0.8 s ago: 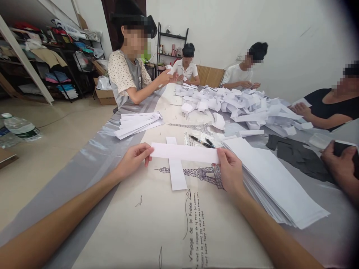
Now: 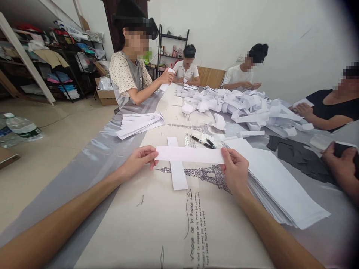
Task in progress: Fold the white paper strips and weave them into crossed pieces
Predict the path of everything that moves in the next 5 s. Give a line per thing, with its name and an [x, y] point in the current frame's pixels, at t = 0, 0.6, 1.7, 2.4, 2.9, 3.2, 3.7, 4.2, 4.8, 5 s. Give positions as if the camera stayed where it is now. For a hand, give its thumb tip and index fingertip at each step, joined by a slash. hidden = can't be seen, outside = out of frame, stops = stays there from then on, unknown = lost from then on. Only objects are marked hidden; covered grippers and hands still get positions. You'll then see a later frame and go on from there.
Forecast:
folded white paper strip: [190, 155] [147, 123] [141, 126] hidden hidden hidden hidden hidden hidden hidden
folded white paper strip: [177, 166] [177, 166] [177, 166] [176, 161] [152, 153] [156, 142] stops
white paper sheet: [273, 178] [273, 178] hidden [275, 175] [264, 166] [189, 167] [188, 173] [180, 178] [181, 180] [181, 182]
left hand: [160, 153]/[156, 159] [128, 131]/[126, 133] [118, 140]/[120, 139] [173, 184]/[184, 172] [158, 160]/[158, 162] [176, 187]/[180, 156] [173, 184]/[171, 148] [169, 158]/[162, 144] [169, 156]/[172, 159] [161, 147]/[162, 152]
right hand: [222, 148]/[220, 155] [216, 151]/[209, 156] unknown

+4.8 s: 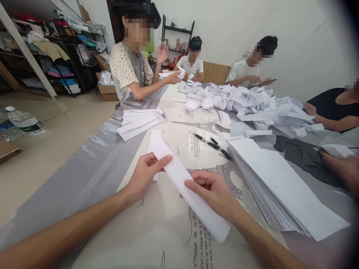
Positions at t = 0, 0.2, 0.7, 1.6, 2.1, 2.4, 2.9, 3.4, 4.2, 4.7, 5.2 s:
white paper sheet: [185, 183] [186, 186] [185, 185] [183, 173] [181, 177] stops
left hand: [172, 156]/[175, 159] [163, 146]/[164, 151] [163, 146]/[162, 145] [163, 152]/[163, 142] [172, 166]/[171, 160] [172, 168]/[173, 154] [176, 174]/[172, 152] [176, 173]/[172, 152] [179, 183]/[178, 157] [178, 181]/[180, 156] [180, 189]/[185, 170]
right hand: [185, 181]/[184, 189] [185, 183]/[184, 191] [185, 182]/[184, 191] [193, 180]/[196, 185] [192, 186]/[185, 175] [194, 186]/[185, 179] [197, 186]/[192, 184] [196, 190]/[181, 190] [200, 210]/[190, 219] [211, 203]/[190, 214] [214, 202]/[195, 222]

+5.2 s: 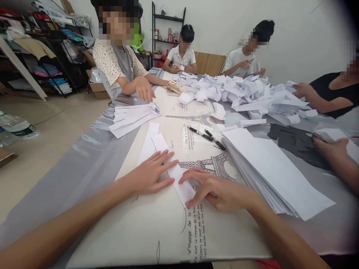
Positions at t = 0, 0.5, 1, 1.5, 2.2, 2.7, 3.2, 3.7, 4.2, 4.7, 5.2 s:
white paper sheet: [175, 170] [183, 180] [188, 188] [187, 195] stops
left hand: [174, 182]/[179, 163] [185, 195]/[184, 165] [183, 184]/[173, 157] [181, 187]/[173, 165] [181, 188]/[170, 156] [181, 187]/[170, 155] [181, 187]/[169, 154] [181, 186]/[168, 155] [181, 187]/[169, 155] [170, 167]/[172, 155] [176, 175]/[173, 156]
right hand: [208, 192]/[188, 212] [185, 171]/[180, 163] [180, 177]/[173, 161] [175, 173]/[166, 162] [172, 172]/[164, 159] [173, 173]/[164, 158] [174, 171]/[164, 159] [174, 171]/[165, 159] [174, 171]/[164, 159] [174, 171]/[168, 156] [177, 186]/[173, 162]

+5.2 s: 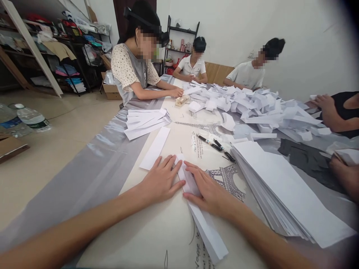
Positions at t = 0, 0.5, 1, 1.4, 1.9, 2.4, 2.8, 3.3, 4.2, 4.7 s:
white paper sheet: [196, 203] [189, 191] stops
left hand: [185, 182]/[183, 163] [178, 171]/[179, 158] [186, 181]/[179, 156] [188, 184]/[180, 155] [187, 182]/[179, 161] [187, 192]/[179, 160] [185, 193]/[180, 160] unknown
right hand: [186, 194]/[184, 169] [186, 199]/[178, 181] [191, 199]/[182, 176] [190, 213]/[183, 174] [189, 223]/[182, 178] [190, 227]/[181, 179] [190, 213]/[182, 178] [191, 230]/[182, 174] [185, 185]/[176, 170] [186, 184]/[176, 173]

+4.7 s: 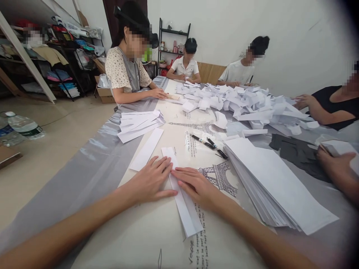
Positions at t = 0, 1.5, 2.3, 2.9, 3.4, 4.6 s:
white paper sheet: [182, 191] [177, 177] [176, 172] [174, 155] [178, 154] [177, 155]
left hand: [178, 194]/[175, 168] [170, 182]/[166, 187] [161, 173]/[161, 177] [149, 134]/[146, 136] [171, 162]/[175, 154] [167, 153]/[170, 156]
right hand: [180, 183]/[169, 173] [183, 182]/[181, 190] [193, 180]/[192, 186] [203, 158]/[201, 164] [193, 159]/[194, 159] [188, 160]/[185, 164]

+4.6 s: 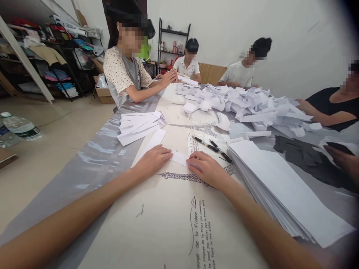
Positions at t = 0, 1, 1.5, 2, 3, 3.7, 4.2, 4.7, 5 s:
white paper sheet: [179, 158] [179, 157] [178, 173] [185, 187] [181, 152] [181, 163] [180, 166] [177, 165] [178, 171]
left hand: [170, 157]/[172, 159] [175, 170]/[175, 160] [174, 166]/[175, 153] [181, 174]/[179, 152] [168, 151]/[170, 157] [171, 159]/[173, 159] [169, 165]/[171, 168] [168, 166]/[170, 166] [167, 176]/[176, 169]
right hand: [192, 164]/[188, 168] [188, 172]/[183, 172] [181, 176]/[173, 170] [182, 170]/[181, 161] [197, 155]/[190, 160] [193, 165]/[190, 164] [190, 173]/[191, 177] [188, 175]/[182, 179] [185, 179]/[181, 183]

